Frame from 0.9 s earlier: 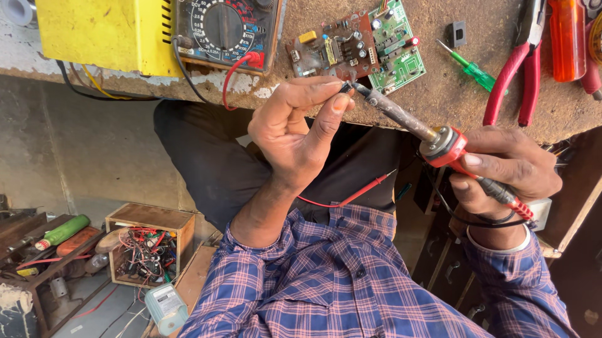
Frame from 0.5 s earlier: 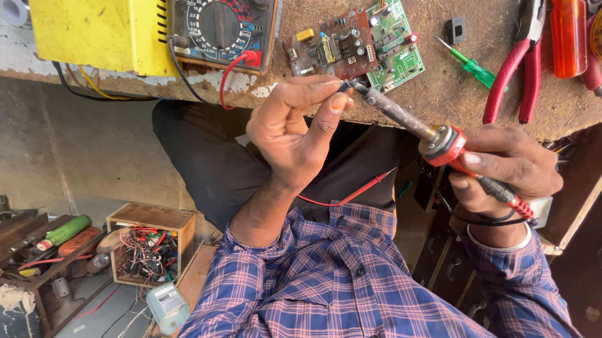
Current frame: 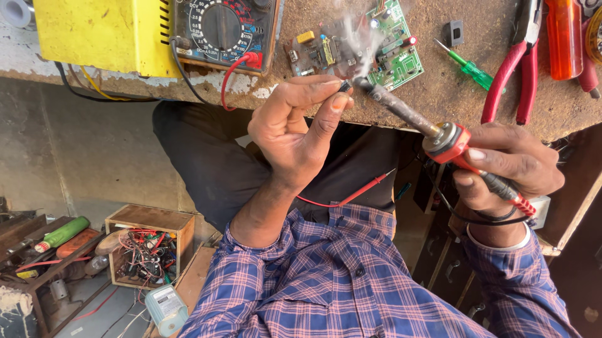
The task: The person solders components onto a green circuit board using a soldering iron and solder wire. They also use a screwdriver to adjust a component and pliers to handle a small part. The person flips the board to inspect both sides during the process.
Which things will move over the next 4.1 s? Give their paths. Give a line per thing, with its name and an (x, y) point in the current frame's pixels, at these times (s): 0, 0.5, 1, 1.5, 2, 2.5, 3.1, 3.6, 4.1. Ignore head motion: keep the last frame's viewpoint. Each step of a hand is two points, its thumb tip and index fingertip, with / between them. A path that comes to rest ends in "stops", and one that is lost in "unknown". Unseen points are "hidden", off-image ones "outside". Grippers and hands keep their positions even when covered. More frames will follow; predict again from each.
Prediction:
red-handled soldering iron: (445, 143) (446, 144) (445, 146) (442, 148) (446, 147) (441, 144) outside hidden hidden
small black electronic component: (345, 85) (349, 86) (351, 89) (349, 88) (350, 87) (340, 90) (308, 97) (321, 103) (351, 105)
left hand: (339, 102)/(330, 90) (346, 101)/(334, 91) (347, 101)/(334, 93) (348, 103)/(334, 95) (348, 103)/(336, 95) (344, 105)/(331, 102) (317, 105)/(297, 100) (318, 109)/(303, 101) (353, 111)/(341, 101)
right hand: (460, 178)/(470, 155) (460, 181)/(469, 157) (461, 183)/(470, 158) (455, 183)/(465, 161) (458, 184)/(468, 161) (461, 179)/(470, 158) outside outside (599, 56)/outside

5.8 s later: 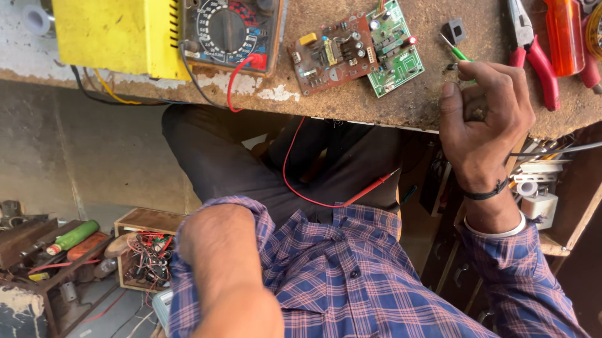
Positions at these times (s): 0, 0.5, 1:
right hand: (454, 85)/(463, 73) (455, 84)/(463, 72) (473, 93)/(484, 76)

